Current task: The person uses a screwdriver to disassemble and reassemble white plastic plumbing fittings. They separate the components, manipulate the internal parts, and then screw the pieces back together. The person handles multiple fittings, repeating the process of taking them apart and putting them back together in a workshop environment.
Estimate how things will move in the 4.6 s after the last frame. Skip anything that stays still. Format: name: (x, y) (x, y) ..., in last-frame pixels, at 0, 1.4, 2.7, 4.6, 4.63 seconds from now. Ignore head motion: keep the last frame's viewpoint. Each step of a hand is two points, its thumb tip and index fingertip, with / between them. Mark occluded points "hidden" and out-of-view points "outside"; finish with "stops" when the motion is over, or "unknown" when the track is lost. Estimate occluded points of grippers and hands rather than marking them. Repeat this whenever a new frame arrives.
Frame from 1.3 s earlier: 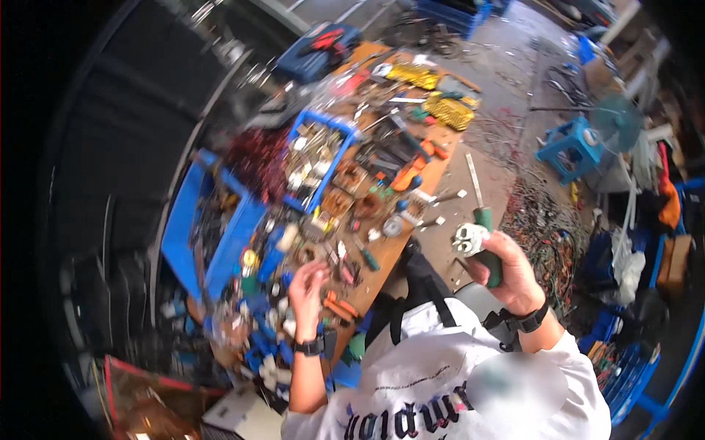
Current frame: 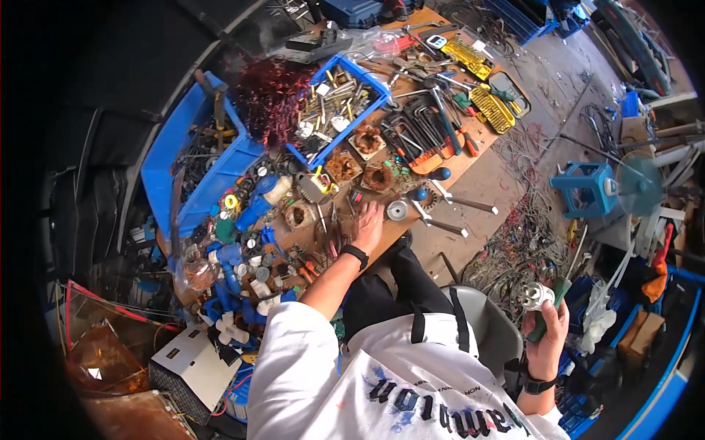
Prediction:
green-handled screwdriver: (562, 286) (344, 397) outside outside outside
white cylindrical fitting housing: (538, 295) (305, 399) outside outside outside
left hand: (379, 220)/(380, 208) (254, 409)/(251, 382) outside/(251, 423) (228, 436)/(238, 415) (227, 437)/(236, 418)
right hand: (548, 301)/(543, 287) (311, 416)/(322, 387) outside outside outside

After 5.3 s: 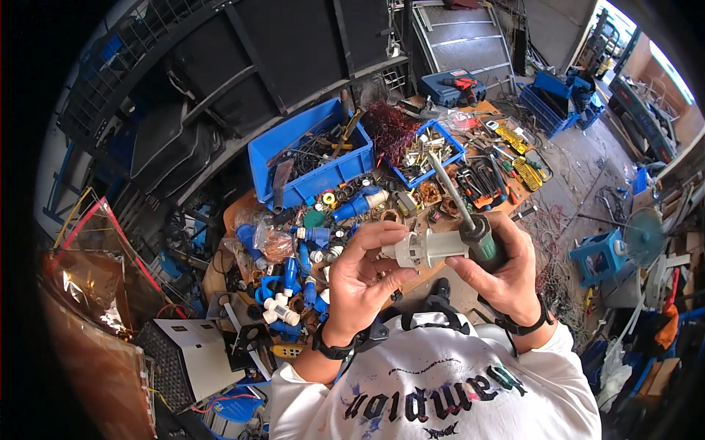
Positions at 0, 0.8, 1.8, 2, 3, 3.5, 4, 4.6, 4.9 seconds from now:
green-handled screwdriver: (473, 228) (467, 219) (474, 226) (484, 231) (472, 222) (470, 220) (469, 228) (467, 241) (471, 248)
white cylindrical fitting housing: (443, 246) (442, 246) (444, 254) (451, 258) (442, 254) (441, 252) (441, 255) stops
white round fitting insert: (403, 251) (403, 251) (398, 256) (398, 257) (401, 259) (401, 260) (402, 259) (399, 265) (401, 259)
left hand: (414, 273)/(402, 233) (413, 266)/(401, 238) (415, 277)/(397, 238) (413, 281)/(397, 240) (409, 271)/(398, 256) (414, 274)/(397, 255) (416, 275)/(398, 253) (414, 276)/(406, 236) (415, 281)/(405, 230)
right hand: (450, 261)/(466, 227) (444, 260)/(471, 238) (447, 280)/(474, 244) (453, 284)/(482, 247) (452, 262)/(469, 247) (446, 263)/(469, 243) (447, 274)/(472, 247) (446, 287)/(472, 250) (447, 284)/(472, 248)

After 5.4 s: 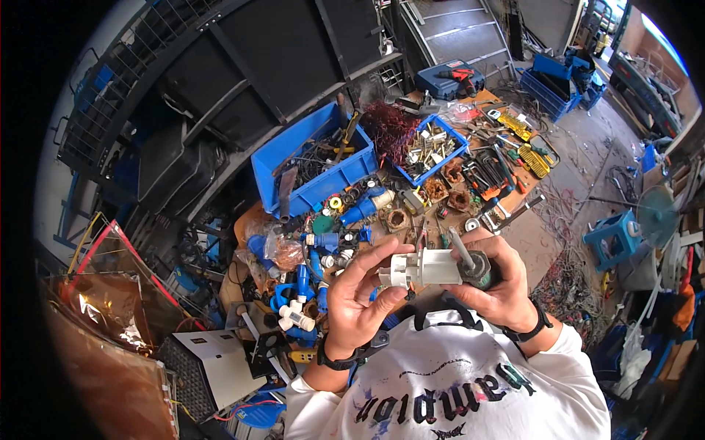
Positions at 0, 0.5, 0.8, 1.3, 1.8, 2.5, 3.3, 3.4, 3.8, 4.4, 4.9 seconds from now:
green-handled screwdriver: (471, 265) (471, 245) (469, 239) (485, 219) (477, 222) (474, 220) (473, 234) (474, 234) (482, 218) (519, 181) (544, 166)
white cylindrical fitting housing: (438, 267) (438, 260) (432, 259) (446, 245) (441, 250) (451, 244) (444, 259) (445, 260) (462, 249) (504, 211) (531, 196)
white round fitting insert: (398, 272) (402, 264) (397, 263) (379, 260) (385, 261) (390, 266) (394, 270) (395, 270) (416, 265) (469, 224) (498, 205)
left hand: (405, 292)/(395, 245) (403, 281)/(400, 243) (399, 277)/(397, 240) (391, 270)/(377, 235) (412, 278)/(387, 243) (403, 286)/(386, 244) (368, 258)/(399, 252) (370, 257)/(400, 254) (390, 241)/(425, 249) (441, 201)/(469, 209) (467, 190)/(494, 186)
right hand: (446, 288)/(462, 257) (439, 283)/(454, 237) (432, 281)/(449, 236) (451, 261)/(458, 224) (447, 264)/(451, 227) (469, 237)/(458, 237) (459, 266)/(450, 244) (458, 268)/(452, 244) (481, 249)/(463, 232) (523, 210)/(503, 197) (546, 198)/(529, 181)

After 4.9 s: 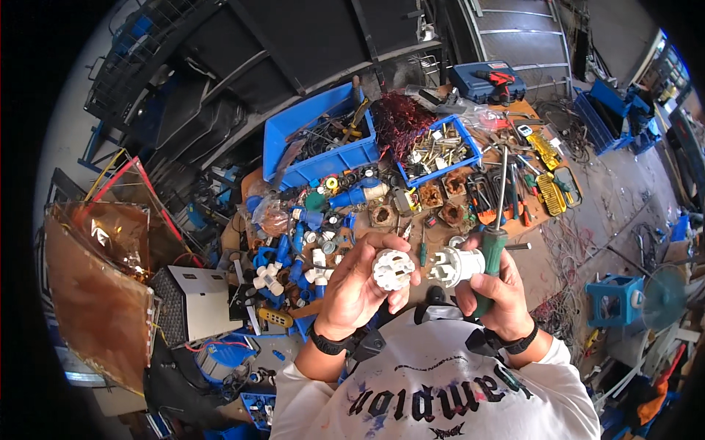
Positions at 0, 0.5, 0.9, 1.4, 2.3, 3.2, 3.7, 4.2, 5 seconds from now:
green-handled screwdriver: (495, 234) (511, 233) (525, 238) (532, 253) (527, 241) (490, 246) (489, 250) (486, 250) (528, 244)
white cylindrical fitting housing: (458, 265) (479, 266) (489, 268) (488, 272) (488, 269) (483, 272) (481, 274) (480, 273) (488, 268)
white round fitting insert: (392, 269) (420, 272) (443, 270) (450, 273) (446, 266) (450, 271) (447, 275) (445, 276) (443, 269)
left hand: (356, 245)/(401, 245) (384, 258)/(418, 245) (424, 280)/(436, 246) (444, 293)/(451, 255) (440, 284)/(446, 249) (439, 288)/(443, 258) (439, 290)/(443, 265) (454, 289)/(451, 265) (461, 291)/(443, 250)
right hand: (473, 276)/(469, 245) (496, 275)/(487, 246) (504, 281)/(498, 250) (494, 292)/(504, 256) (502, 281)/(497, 255) (507, 243)/(471, 269) (506, 245)/(476, 277) (504, 241)/(476, 279) (488, 287)/(493, 254)

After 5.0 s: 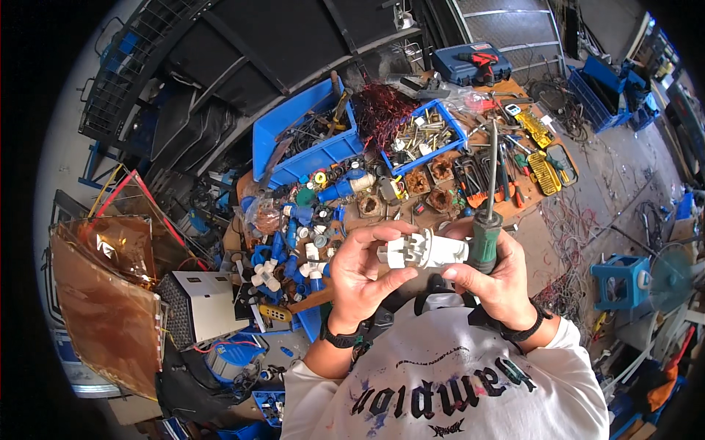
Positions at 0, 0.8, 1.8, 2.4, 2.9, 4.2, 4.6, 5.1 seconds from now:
green-handled screwdriver: (488, 222) (485, 217) (476, 214) (478, 218) (486, 224) (485, 222) (479, 245) (479, 250)
white cylindrical fitting housing: (444, 251) (443, 252) (444, 258) (439, 264) (439, 263) (433, 253) (427, 265) (428, 269)
white round fitting insert: (395, 253) (400, 251) (404, 258) (400, 264) (395, 259) (388, 254) (386, 262) (386, 265)
left hand: (416, 276)/(394, 234) (417, 275)/(397, 232) (418, 273)/(398, 242) (413, 280)/(397, 251) (401, 282)/(383, 240) (394, 276)/(382, 233) (390, 283)/(382, 238) (387, 281)/(388, 243)
right hand: (443, 271)/(450, 235) (449, 266)/(454, 237) (463, 241)/(450, 244) (449, 265)/(451, 246) (446, 282)/(450, 244) (441, 274)/(448, 235) (432, 292)/(443, 247) (432, 296)/(442, 250)

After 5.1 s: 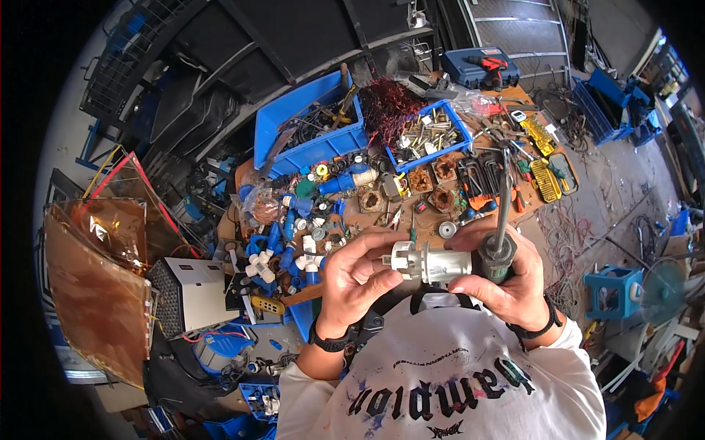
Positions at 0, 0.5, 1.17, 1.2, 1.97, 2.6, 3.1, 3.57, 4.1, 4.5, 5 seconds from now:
green-handled screwdriver: (498, 247) (500, 263) (490, 296) (490, 296) (486, 316) (483, 319) (483, 316) (472, 315) (402, 315) (333, 315) (286, 323)
white cylindrical fitting housing: (446, 265) (447, 263) (438, 265) (438, 265) (441, 272) (437, 274) (436, 270) (426, 267) (363, 270) (300, 275) (266, 280)
white round fitting insert: (401, 260) (405, 260) (407, 259) (407, 259) (405, 261) (404, 261) (402, 258) (398, 254) (339, 256) (289, 263) (257, 268)
left hand: (403, 276)/(402, 238) (397, 264)/(409, 236) (398, 259)/(413, 243) (398, 259)/(413, 243) (393, 265)/(410, 238) (393, 264)/(409, 237) (390, 260)/(409, 233) (382, 252)/(407, 233) (332, 263)/(344, 230) (288, 281)/(295, 235) (240, 280)/(275, 251)
right hand: (449, 292)/(461, 247) (452, 291)/(463, 251) (453, 292)/(453, 269) (453, 293)/(453, 270) (449, 295)/(446, 283) (447, 305)/(446, 288) (448, 302)/(445, 283) (447, 298)/(435, 283) (381, 292)/(370, 277) (315, 285)/(301, 280) (278, 293)/(264, 289)

